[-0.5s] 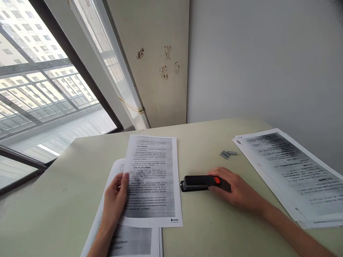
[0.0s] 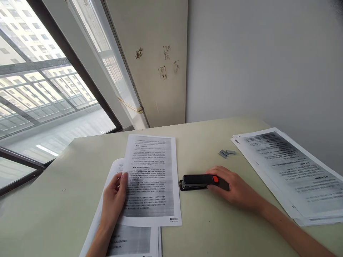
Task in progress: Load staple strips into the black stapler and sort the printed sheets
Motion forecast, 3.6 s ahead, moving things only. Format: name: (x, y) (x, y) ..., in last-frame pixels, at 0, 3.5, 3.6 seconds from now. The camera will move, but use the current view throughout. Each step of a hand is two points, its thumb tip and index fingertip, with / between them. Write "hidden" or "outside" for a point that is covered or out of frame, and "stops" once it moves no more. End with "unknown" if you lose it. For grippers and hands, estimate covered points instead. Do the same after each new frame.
right hand: (208, 184)/(205, 181) (209, 181)/(205, 173) (209, 181)/(205, 173)

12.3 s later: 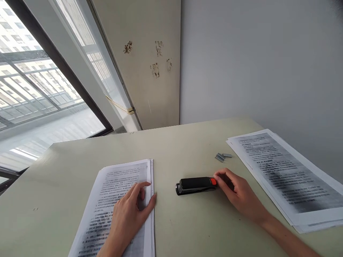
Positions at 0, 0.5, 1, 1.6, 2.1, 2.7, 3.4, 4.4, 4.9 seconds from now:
black stapler with orange button: (197, 185) (197, 185) (197, 185) (197, 185) (197, 185) (199, 184) (180, 165) (179, 168) (177, 170)
right hand: (216, 178)/(217, 185) (216, 178)/(217, 185) (216, 177)/(217, 185) (216, 177)/(217, 185) (216, 176)/(217, 185) (207, 187)/(205, 180) (186, 170)/(192, 167) (187, 177)/(189, 170) (182, 183)/(186, 178)

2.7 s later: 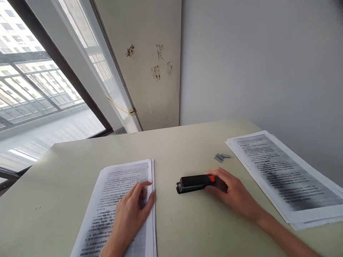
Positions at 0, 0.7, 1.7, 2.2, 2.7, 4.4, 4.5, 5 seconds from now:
black stapler with orange button: (199, 183) (180, 164) (179, 167) (178, 169) (177, 169) (135, 152) stops
left hand: (152, 193)/(150, 188) (152, 195)/(150, 189) (153, 199)/(151, 188) (149, 198)/(148, 187) stops
right hand: (207, 185)/(205, 180) (186, 170)/(191, 167) (187, 176)/(189, 170) (182, 183)/(186, 177) (181, 182)/(186, 178) (146, 156)/(147, 149) (146, 157)/(147, 150) (174, 179)/(170, 179)

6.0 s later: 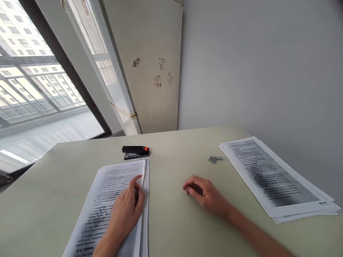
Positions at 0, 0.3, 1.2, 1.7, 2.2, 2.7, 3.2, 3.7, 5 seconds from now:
black stapler with orange button: (136, 151) (136, 151) (136, 151) (136, 151) (136, 151) (136, 151) (134, 152) (148, 152) (182, 184)
left hand: (140, 189)/(142, 179) (140, 185)/(138, 177) (144, 188)/(143, 179) (146, 192)/(145, 182) (145, 191)/(146, 181) (146, 191)/(147, 183) (146, 193)/(148, 185) (145, 193)/(148, 186) (171, 195)/(168, 191)
right hand: (189, 189)/(185, 192) (189, 188)/(185, 191) (188, 188)/(184, 192) (188, 189)/(184, 192) (187, 188)/(183, 193) (176, 181)/(172, 185) (144, 157)/(143, 148) (154, 155)/(154, 151) (198, 175)/(189, 179)

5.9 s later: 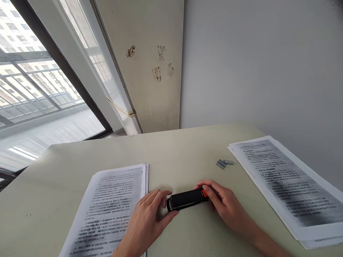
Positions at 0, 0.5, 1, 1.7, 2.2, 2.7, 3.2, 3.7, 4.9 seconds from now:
silver staple strip: hidden (165, 207) (165, 205) (164, 206) (151, 216) (190, 196) (229, 172) hidden (226, 171)
left hand: (174, 210)/(171, 197) (175, 209)/(170, 200) (168, 208)/(170, 204) (163, 207)/(166, 205) (145, 213)/(152, 211) (146, 212)/(160, 201) (148, 188)/(151, 198) (149, 187)/(152, 198) (157, 211)/(159, 206)
right hand: (204, 187)/(196, 190) (204, 188)/(197, 191) (203, 191)/(197, 194) (203, 191)/(197, 192) (173, 238)/(170, 211) (194, 202)/(191, 197) (233, 174)/(233, 176) (223, 177)/(223, 176) (209, 202)/(202, 194)

